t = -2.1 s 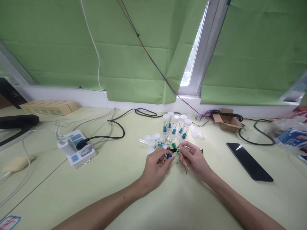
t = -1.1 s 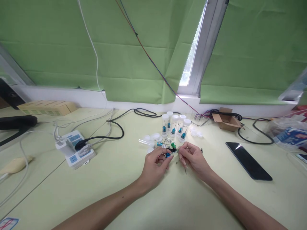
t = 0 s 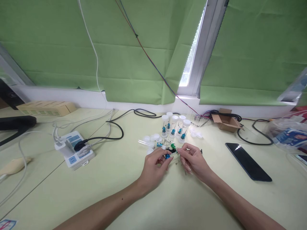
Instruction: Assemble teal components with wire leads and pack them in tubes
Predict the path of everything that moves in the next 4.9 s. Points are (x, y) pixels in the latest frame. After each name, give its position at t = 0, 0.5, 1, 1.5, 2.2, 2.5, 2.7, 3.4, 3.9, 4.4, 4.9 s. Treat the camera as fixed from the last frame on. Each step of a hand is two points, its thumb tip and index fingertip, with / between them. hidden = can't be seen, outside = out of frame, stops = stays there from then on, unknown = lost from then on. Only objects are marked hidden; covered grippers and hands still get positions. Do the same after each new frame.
right hand: (179, 149)/(183, 155) (179, 148)/(180, 153) (180, 149)/(176, 148) (180, 149)/(176, 151) (181, 148)/(182, 155) (180, 146)/(181, 155) (181, 146)/(180, 155) (180, 148)/(180, 155) (180, 148)/(177, 148) (179, 149)/(177, 149) (179, 148)/(181, 154)

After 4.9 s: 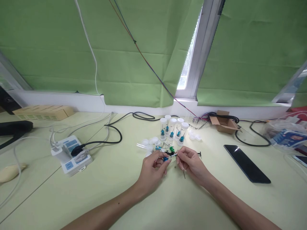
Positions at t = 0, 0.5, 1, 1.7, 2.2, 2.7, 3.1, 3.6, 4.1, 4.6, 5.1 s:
right hand: (178, 151)/(180, 158) (177, 151)/(179, 158) (176, 151)/(180, 158) (179, 150)/(176, 152) (178, 152)/(174, 150) (178, 153)/(176, 155) (178, 152)/(178, 157) stops

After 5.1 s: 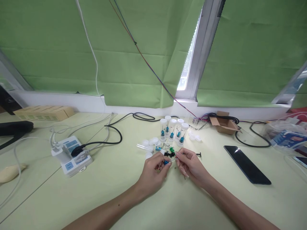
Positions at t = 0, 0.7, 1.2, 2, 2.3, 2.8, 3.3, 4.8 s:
right hand: (177, 152)/(179, 159) (177, 154)/(174, 153) (177, 154)/(177, 156) (177, 152)/(180, 161) (176, 153)/(180, 162) (177, 153)/(177, 156) (178, 153)/(175, 154) (178, 151)/(179, 160)

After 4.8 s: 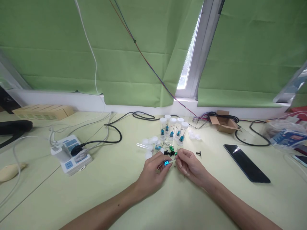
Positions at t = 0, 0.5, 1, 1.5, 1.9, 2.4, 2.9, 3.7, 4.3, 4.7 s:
right hand: (178, 150)/(179, 159) (178, 150)/(179, 159) (178, 150)/(175, 151) (177, 152)/(175, 152) (178, 151)/(178, 155) (176, 151)/(181, 160) (174, 153)/(181, 162) (176, 150)/(183, 160) (173, 158)/(180, 167) (171, 161)/(175, 168)

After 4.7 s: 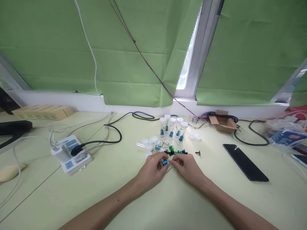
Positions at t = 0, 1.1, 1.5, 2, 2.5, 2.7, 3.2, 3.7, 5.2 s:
thin metal pin: (170, 164) (170, 165) (168, 169) (167, 170) (168, 172) stops
clear plastic tube: (141, 145) (141, 145) (141, 145) (146, 146) (146, 141) (147, 140) (147, 138) (142, 137) (145, 139)
left hand: (168, 164)/(168, 163) (170, 164)/(168, 158) (154, 142)/(156, 144) (152, 142)/(151, 148) (153, 143)/(152, 143) (156, 145)/(155, 141) (150, 140)/(152, 135) (142, 136)/(144, 135) (166, 166)/(169, 150)
right hand: (171, 160)/(174, 168) (173, 161)/(170, 164) (171, 157)/(169, 159) (167, 162)/(164, 161) (168, 162)/(166, 166) (169, 161)/(167, 165) (171, 159)/(170, 164) (170, 160)/(170, 165) (169, 161)/(167, 166)

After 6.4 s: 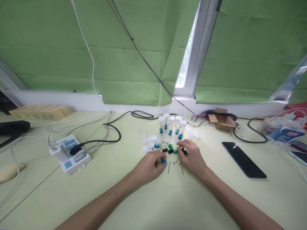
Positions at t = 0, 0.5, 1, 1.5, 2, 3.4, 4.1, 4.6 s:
teal component with wire lead: (164, 162) (163, 159) (163, 158) (163, 157) (165, 156) stops
small teal component: hidden hidden hidden hidden (182, 152) (167, 154) stops
left hand: (164, 163)/(167, 162) (165, 161)/(166, 161) (166, 160)/(166, 159) (166, 159)/(166, 158) (167, 156)/(166, 155) (163, 148)/(164, 152) (164, 151)/(164, 151) (164, 151)/(164, 150)
right hand: (179, 148)/(176, 146) (180, 149)/(176, 148) (186, 142)/(182, 140) (181, 146)/(179, 147) (183, 147)/(179, 148) (170, 156)/(168, 157) stops

